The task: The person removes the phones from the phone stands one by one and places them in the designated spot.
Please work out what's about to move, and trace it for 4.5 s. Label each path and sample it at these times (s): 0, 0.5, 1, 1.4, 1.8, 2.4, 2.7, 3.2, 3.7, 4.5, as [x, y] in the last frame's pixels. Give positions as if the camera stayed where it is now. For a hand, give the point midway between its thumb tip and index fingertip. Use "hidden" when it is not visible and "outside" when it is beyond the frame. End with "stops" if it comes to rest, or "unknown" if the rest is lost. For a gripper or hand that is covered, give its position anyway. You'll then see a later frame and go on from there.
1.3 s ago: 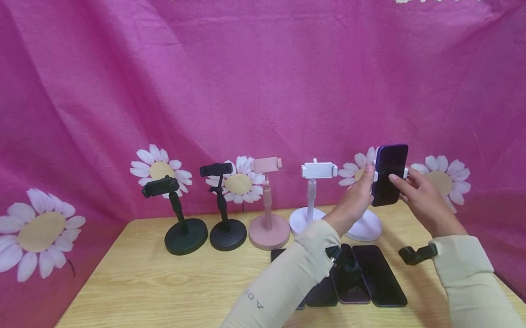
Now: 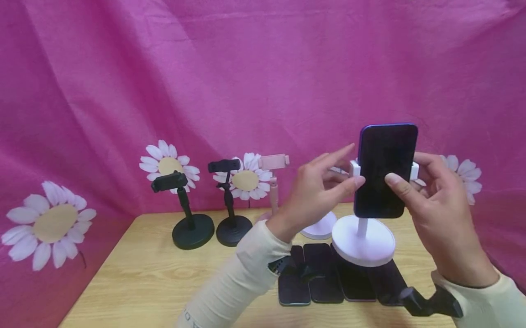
black phone with blue-purple edge: [385, 171] [295, 201] [250, 220] [240, 225] [240, 227] [242, 227] [243, 228] [244, 229] [245, 231] [239, 237]
white phone stand with round base: [362, 226] [285, 253] [249, 265] [244, 266] [242, 265] [241, 268] [240, 270] [241, 272] [242, 275] [245, 282]
left hand: [357, 164] [278, 195] [235, 212] [228, 219] [228, 222] [228, 222] [227, 224] [224, 227] [222, 227] [226, 224]
right hand: [388, 169] [303, 195] [258, 215] [249, 221] [248, 223] [234, 236] [229, 233] [232, 232] [234, 235] [231, 239]

